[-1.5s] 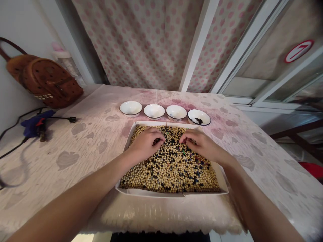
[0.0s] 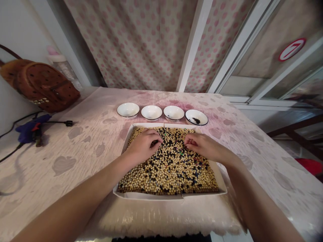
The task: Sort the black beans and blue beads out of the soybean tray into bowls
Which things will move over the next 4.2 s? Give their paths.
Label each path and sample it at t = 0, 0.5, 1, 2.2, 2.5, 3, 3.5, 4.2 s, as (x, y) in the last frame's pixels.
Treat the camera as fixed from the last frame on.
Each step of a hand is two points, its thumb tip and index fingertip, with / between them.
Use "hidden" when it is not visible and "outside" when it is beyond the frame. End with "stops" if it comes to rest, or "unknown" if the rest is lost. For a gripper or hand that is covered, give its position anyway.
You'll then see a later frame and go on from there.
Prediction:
blue bead: hidden (179, 112) (172, 114) stops
right hand: (188, 145)/(187, 147) (182, 115)/(178, 115) (186, 120)/(182, 121) (187, 146)/(186, 148) (188, 146)/(187, 148) (187, 147)/(185, 148) (187, 153)/(181, 153) (190, 137)/(184, 139)

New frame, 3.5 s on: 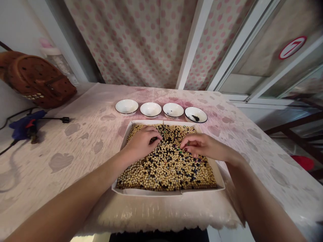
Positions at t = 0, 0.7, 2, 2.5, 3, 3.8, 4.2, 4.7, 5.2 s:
blue bead: hidden hidden hidden hidden hidden (184, 132) (180, 126) (178, 108) (168, 113)
left hand: (159, 139)/(163, 140) (159, 139)/(163, 140) (159, 139)/(163, 140) (159, 139)/(163, 139) (159, 139)/(163, 140) (158, 139)/(163, 140) (158, 140)/(162, 141) (155, 135)/(160, 138) (155, 135)/(157, 136)
right hand: (186, 150)/(181, 150) (189, 134)/(184, 135) (185, 141)/(182, 142) (189, 156)/(189, 155) (187, 154)/(188, 155) (181, 137)/(184, 139) (179, 130)/(181, 131) (180, 112)/(176, 109) (197, 123)/(192, 122)

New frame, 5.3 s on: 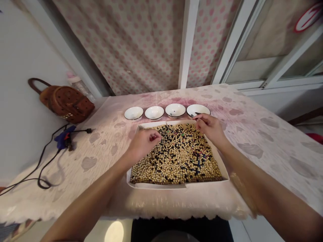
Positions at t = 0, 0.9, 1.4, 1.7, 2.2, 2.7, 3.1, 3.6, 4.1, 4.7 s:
blue bead: hidden hidden (182, 138) (177, 118) (174, 113) stops
blue bead: hidden hidden hidden hidden hidden hidden hidden hidden (174, 148) (170, 137)
left hand: (161, 139)/(162, 140) (180, 141)/(184, 140) (181, 140)/(183, 142) (175, 120)/(177, 120) (172, 117)/(174, 117) (172, 144)/(175, 144) (172, 146)/(177, 145) (170, 147)/(174, 148) (172, 149)/(175, 149) (171, 139)/(172, 139)
right hand: (197, 120)/(193, 120) (195, 123)/(191, 123) stops

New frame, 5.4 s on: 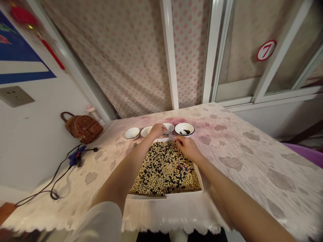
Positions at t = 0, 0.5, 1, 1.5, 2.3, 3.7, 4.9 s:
blue bead: hidden hidden hidden hidden (173, 164) (163, 130) hidden
left hand: (164, 132)/(167, 132) (166, 147)/(169, 148) (181, 171)/(186, 171) (168, 159)/(169, 163) (171, 166)/(175, 166) (162, 134)/(164, 132) (186, 170)/(190, 170)

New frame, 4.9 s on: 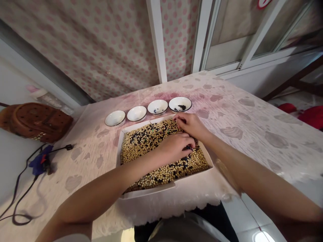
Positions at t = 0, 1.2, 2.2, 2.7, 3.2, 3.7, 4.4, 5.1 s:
blue bead: hidden (169, 131) (156, 115) hidden hidden hidden hidden hidden
blue bead: hidden hidden hidden hidden hidden (165, 125) (156, 114) hidden
left hand: (191, 150)/(195, 149) (169, 133)/(171, 133) (153, 117)/(158, 116) (163, 138)/(167, 138) (172, 143)/(176, 143) (164, 127)/(166, 127) (155, 117)/(159, 117) (173, 142)/(179, 140)

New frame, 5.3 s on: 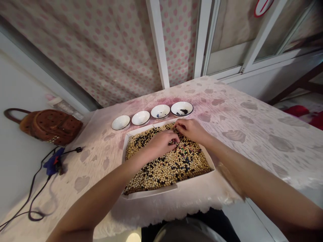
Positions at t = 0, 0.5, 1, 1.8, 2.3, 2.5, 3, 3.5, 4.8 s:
blue bead: hidden hidden hidden (175, 141) (170, 130) (162, 115) (158, 115) hidden hidden
left hand: (175, 144)/(179, 144) (171, 142)/(174, 142) (169, 139)/(171, 138) (174, 143)/(176, 144) (166, 137)/(171, 133) (160, 121)/(163, 118) (154, 118)/(159, 116) (147, 137)/(153, 136) (146, 141)/(151, 140)
right hand: (178, 126)/(174, 128) (178, 127)/(174, 129) (178, 127)/(174, 129) (178, 127)/(174, 129) (178, 128)/(175, 131) (178, 128)/(174, 130) (177, 127)/(174, 129) (173, 126)/(170, 129) (169, 127)/(165, 129)

